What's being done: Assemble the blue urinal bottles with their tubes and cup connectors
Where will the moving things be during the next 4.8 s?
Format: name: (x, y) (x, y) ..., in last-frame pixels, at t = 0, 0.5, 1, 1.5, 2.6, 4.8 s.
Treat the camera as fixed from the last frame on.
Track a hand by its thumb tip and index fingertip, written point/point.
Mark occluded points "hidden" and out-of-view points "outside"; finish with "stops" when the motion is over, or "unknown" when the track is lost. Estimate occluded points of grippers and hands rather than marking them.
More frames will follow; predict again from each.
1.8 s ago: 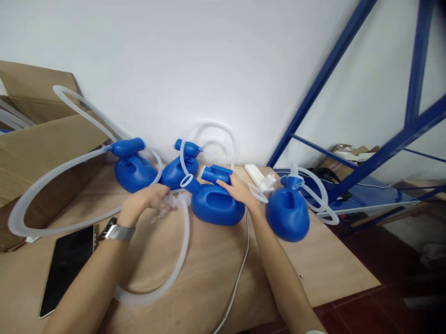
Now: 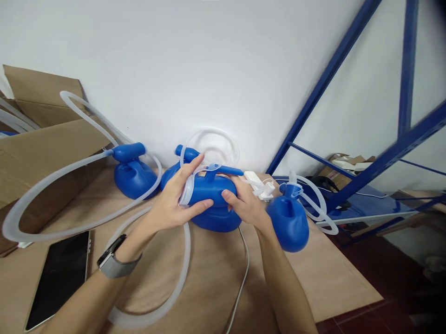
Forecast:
blue cup connector with handle: (211, 189) (220, 197) (222, 200) (218, 200) (218, 199) (210, 187)
translucent corrugated tube: (178, 285) (178, 285) (178, 285) (178, 285) (178, 285) (190, 290)
translucent lid with strap: (187, 189) (192, 207) (195, 209) (191, 208) (195, 203) hidden
left hand: (210, 200)/(203, 152) (208, 210)/(220, 186) (210, 212)/(222, 190) (207, 210)/(217, 193) (209, 200)/(217, 191) (188, 212)/(188, 208)
right hand: (218, 189)/(210, 174) (227, 188)/(213, 180) (230, 180)/(223, 185) (225, 187)/(220, 187) (218, 196)/(215, 189) (216, 182)/(214, 183)

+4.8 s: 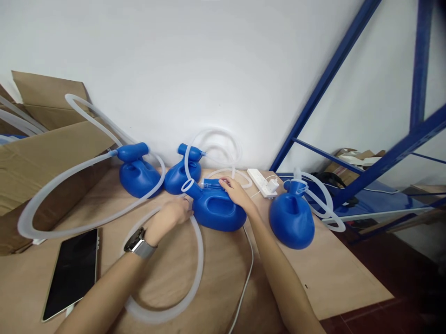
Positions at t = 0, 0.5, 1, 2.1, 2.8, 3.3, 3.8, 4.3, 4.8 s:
translucent corrugated tube: (194, 286) (177, 286) hidden (138, 259) (147, 266) (147, 268) (146, 269) (149, 268) (145, 265)
right hand: (219, 180)/(217, 181) (209, 190)/(209, 188) (211, 190)/(209, 189) (209, 200)/(207, 196) (203, 198)/(201, 194) (199, 199)/(200, 194) stops

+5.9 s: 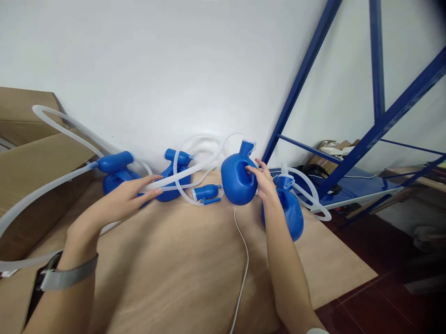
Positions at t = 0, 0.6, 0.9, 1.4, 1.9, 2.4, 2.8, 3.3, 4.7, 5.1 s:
blue urinal bottle: (239, 178) (238, 185) (234, 187) (234, 187) (232, 192) (230, 188) (231, 188) (229, 182) (236, 188) (236, 188)
blue cup connector with handle: (207, 193) (207, 193) (207, 193) (207, 187) (194, 186) (199, 188) (195, 194) stops
translucent corrugated tube: (178, 176) (207, 178) (208, 180) (216, 170) (210, 169) (216, 174) (212, 174) stops
blue urinal bottle: (118, 182) (118, 182) (118, 182) (118, 182) (118, 182) (118, 182) (118, 182) hidden (125, 215) (130, 247)
left hand: (163, 189)/(165, 178) (196, 197)/(195, 185) (198, 196)/(194, 185) (207, 197)/(203, 183) (201, 192)/(189, 180) (206, 204)/(198, 179) (173, 176)/(166, 170) unknown
right hand: (246, 166)/(254, 158) (249, 164)/(250, 161) (245, 165)/(245, 162) (245, 163)/(240, 164) (232, 180)/(232, 171) (232, 179)/(238, 170) (233, 182)/(242, 173) (232, 183)/(232, 183) (212, 215)/(202, 202) (181, 225)/(176, 194)

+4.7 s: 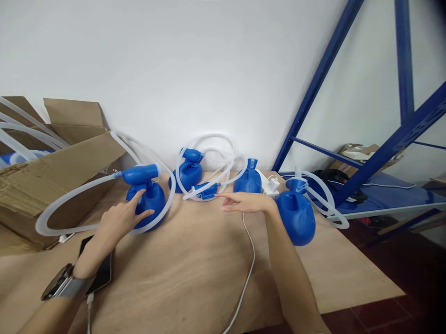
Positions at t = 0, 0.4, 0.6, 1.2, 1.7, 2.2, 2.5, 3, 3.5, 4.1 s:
blue urinal bottle: (148, 202) (152, 228) (160, 228) (155, 226) (152, 215) stops
blue cup connector with handle: (139, 173) (139, 173) (174, 192) (172, 187) (195, 171) (175, 172) (176, 171) (175, 177) (177, 179) (153, 179)
translucent lid with strap: hidden (179, 193) (189, 197) (182, 191) (216, 169) (188, 158) (187, 156) (189, 165) (192, 167) (220, 177)
white plastic ring: hidden hidden hidden hidden hidden hidden hidden hidden (189, 169) (170, 170)
left hand: (152, 207)/(142, 190) (144, 238)/(152, 207) (146, 238)/(161, 208) (161, 208)/(156, 200) (166, 180)/(158, 176) (182, 176)/(173, 164) (183, 174)/(174, 161) (183, 180)/(177, 168) (183, 183)/(176, 168) (159, 183)/(157, 171)
right hand: (221, 209)/(212, 198) (193, 215)/(189, 189) (182, 209)/(185, 186) (174, 196)/(180, 179) (216, 163)/(205, 159) (185, 173)/(193, 160) (190, 163)/(193, 156) (190, 176)/(190, 162) (194, 180)/(187, 159) (230, 176)/(221, 171)

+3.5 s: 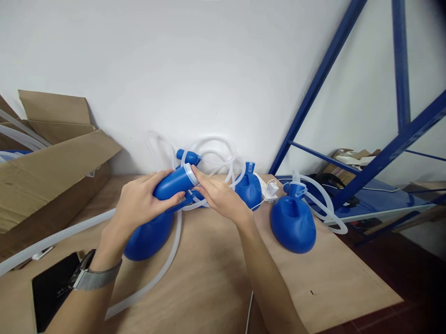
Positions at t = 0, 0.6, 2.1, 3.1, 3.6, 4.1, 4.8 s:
blue cup connector with handle: (174, 184) (148, 184) (168, 195) (197, 197) (205, 197) (214, 196) (216, 194)
translucent corrugated tube: (21, 257) (21, 257) (21, 257) (21, 257) (20, 251) (64, 232) (42, 265)
translucent lid with strap: (192, 173) (223, 183) (198, 231) stops
white plastic ring: (190, 175) (168, 176) (202, 185) (221, 222) stops
left hand: (183, 190)/(173, 173) (155, 191)/(153, 176) (175, 205)/(175, 186) (206, 209)/(194, 168) (181, 190)/(178, 196) (188, 193)/(186, 199) (188, 196)/(187, 202)
right hand: (195, 188)/(187, 164) (233, 183)/(223, 177) (203, 180)/(209, 189) (203, 202)/(196, 180) (215, 207)/(207, 183) (224, 192)/(219, 182) (225, 184)/(223, 183)

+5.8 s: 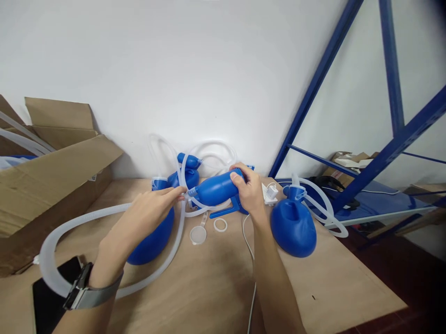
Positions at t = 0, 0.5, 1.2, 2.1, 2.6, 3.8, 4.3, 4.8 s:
blue cup connector with handle: (217, 189) (217, 191) (221, 196) (185, 236) (193, 243) (203, 241) (234, 232) (228, 234)
translucent corrugated tube: (47, 262) (35, 276) (66, 260) (47, 295) (58, 291) (164, 303) outside (2, 312)
left hand: (177, 197)/(186, 193) (199, 204)/(200, 187) (204, 202)/(181, 215) (186, 196)/(190, 180) (180, 198)/(180, 205) (185, 205)/(188, 202) (147, 214)/(150, 199) (131, 195)/(132, 189)
right hand: (230, 171)/(228, 174) (226, 174)/(225, 170) (233, 180)/(230, 176) (174, 203)/(170, 206) (168, 218)/(173, 225) (176, 215)/(176, 216) (210, 215)/(216, 220) (197, 214)/(198, 209)

